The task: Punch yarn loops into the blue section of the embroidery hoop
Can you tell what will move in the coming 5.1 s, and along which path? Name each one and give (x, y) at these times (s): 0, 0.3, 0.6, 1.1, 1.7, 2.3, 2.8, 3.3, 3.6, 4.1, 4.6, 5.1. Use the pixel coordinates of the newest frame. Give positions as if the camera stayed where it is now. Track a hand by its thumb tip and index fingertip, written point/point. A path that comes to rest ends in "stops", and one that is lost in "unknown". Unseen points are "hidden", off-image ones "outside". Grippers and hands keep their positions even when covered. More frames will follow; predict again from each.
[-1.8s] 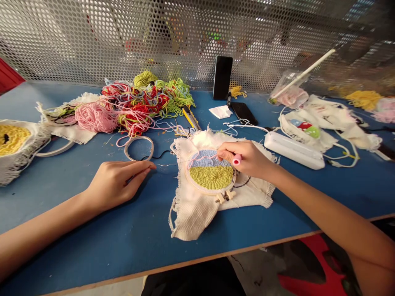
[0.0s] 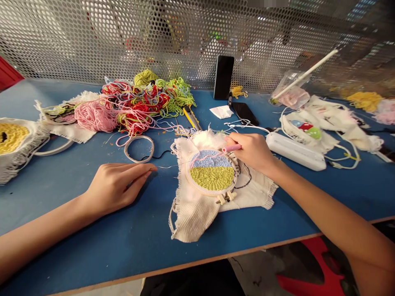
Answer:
pink punch needle: (233, 148) (235, 146) (235, 146) (230, 149) (210, 157) (210, 156) (203, 158) (207, 155) (208, 155) (209, 154) (210, 150) (211, 149)
thin wire needle threader: (164, 167) (162, 166) (162, 165) (163, 165) (169, 169) (169, 168) (176, 165) (190, 159) (190, 155) hidden hidden hidden
pink yarn strand: (204, 156) (204, 154) (204, 153) (201, 154) (195, 158) (196, 157) hidden hidden hidden (194, 156) (197, 150) (198, 151)
left hand: (146, 174)/(155, 170) (145, 174)/(154, 168) (145, 172)/(154, 168) (147, 173)/(154, 168) (153, 175)/(160, 171) (152, 174)/(160, 169) (162, 174)/(167, 165) (176, 163)/(184, 159) (173, 159)/(182, 157) (180, 156)/(190, 157) (183, 151)/(185, 152) (183, 150)/(188, 150)
right hand: (231, 143)/(236, 150) (232, 141)/(238, 149) (231, 141)/(237, 149) (228, 143)/(233, 150) (214, 153)/(214, 146) (215, 157)/(212, 147) (212, 160)/(206, 158) (215, 159)/(208, 155) (217, 159)/(209, 153) (219, 158)/(209, 153) (221, 154)/(211, 142) (222, 152)/(212, 149)

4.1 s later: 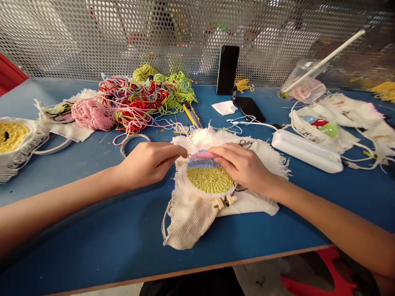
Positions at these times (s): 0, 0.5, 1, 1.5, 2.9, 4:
pink punch needle: (207, 155) (209, 149) (210, 149) (211, 143) (210, 148) (207, 141)
pink yarn strand: (192, 156) (194, 150) (196, 151) (194, 148) hidden (184, 132)
left hand: (176, 156)/(187, 157) (178, 151)/(182, 151) (178, 150)/(184, 150) (180, 144)/(187, 148) (196, 151)/(192, 147) (179, 136)/(176, 138)
right hand: (218, 159)/(208, 153) (220, 154)/(210, 141) (222, 152)/(211, 148) (224, 148)/(212, 136) (223, 151)/(216, 143) (228, 146)/(222, 152)

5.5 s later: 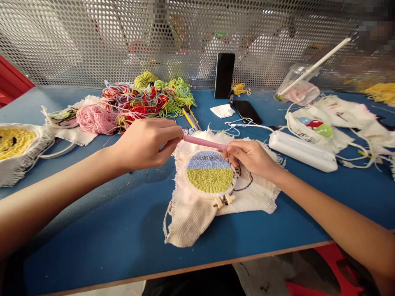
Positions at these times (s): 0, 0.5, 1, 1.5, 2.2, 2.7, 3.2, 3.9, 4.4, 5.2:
pink punch needle: (206, 143) (205, 144) (205, 143) (206, 142) (208, 138) (205, 145) (198, 132) stops
pink yarn strand: (185, 134) (181, 133) (179, 132) (178, 131) (175, 131) (183, 136) hidden hidden hidden hidden
left hand: (177, 140)/(178, 146) (178, 141)/(186, 133) (176, 136)/(184, 121) (165, 134)/(166, 135) (160, 130)/(156, 131) (176, 143)/(172, 144) (176, 134)/(175, 130) (176, 132)/(173, 128) (171, 129)/(170, 128) (173, 132)/(168, 132)
right hand: (227, 149)/(226, 160) (227, 149)/(225, 160) (227, 148)/(226, 158) (227, 147)/(225, 157) (230, 145)/(226, 153) (226, 150)/(222, 154) (225, 150)/(223, 136) (233, 139)/(234, 141) (234, 139)/(237, 144) (244, 132)/(241, 136)

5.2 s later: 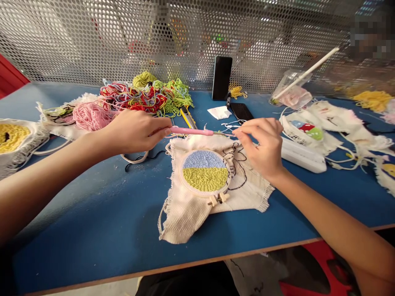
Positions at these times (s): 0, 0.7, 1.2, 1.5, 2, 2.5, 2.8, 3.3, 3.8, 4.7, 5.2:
pink punch needle: (193, 132) (192, 136) (191, 137) (193, 139) (195, 141) (195, 143) (198, 141) (194, 140) (186, 130) (193, 135) (194, 136)
left hand: (169, 131)/(165, 131) (172, 133)/(165, 133) (174, 136)/(166, 135) (174, 140)/(166, 137) (179, 152)/(171, 143) (179, 149)/(175, 143) (182, 147)/(178, 141) (175, 143)/(176, 140) (172, 133)/(167, 131) (178, 136)/(173, 132) (166, 131)/(177, 128)
right hand: (238, 133)/(236, 136) (226, 142)/(228, 145) (224, 145)/(222, 148) (228, 144)/(222, 152) (232, 138)/(221, 142) (227, 140)/(222, 148) (226, 139)/(224, 144) (220, 141)/(222, 146) (234, 136)/(239, 142) (215, 142)/(212, 140) (218, 140)/(216, 142)

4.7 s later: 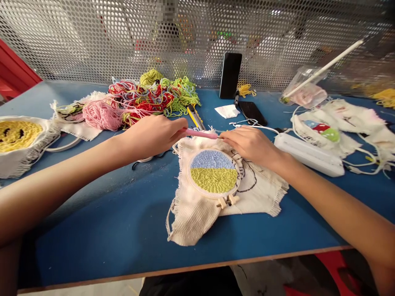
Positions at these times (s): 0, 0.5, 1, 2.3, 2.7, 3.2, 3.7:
pink punch needle: (201, 134) (201, 135) hidden (205, 134) (204, 124) (199, 125) (198, 129)
pink yarn strand: hidden (177, 126) (174, 118) (178, 122) (178, 110) (174, 113) (172, 118)
left hand: (186, 134)/(180, 131) (174, 130)/(185, 126) (126, 89)/(129, 92) (201, 127)/(207, 131) (204, 115)/(209, 127) (200, 117)/(204, 129) (196, 124)/(203, 130)

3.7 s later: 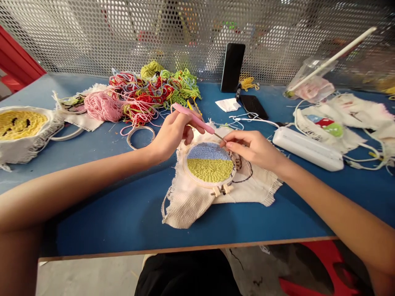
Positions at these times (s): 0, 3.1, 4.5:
pink punch needle: (194, 119) (215, 148) (214, 147)
pink yarn strand: (170, 109) (175, 155) (177, 154)
right hand: (227, 143)/(220, 145) (224, 146)/(225, 151) (225, 144)/(227, 151)

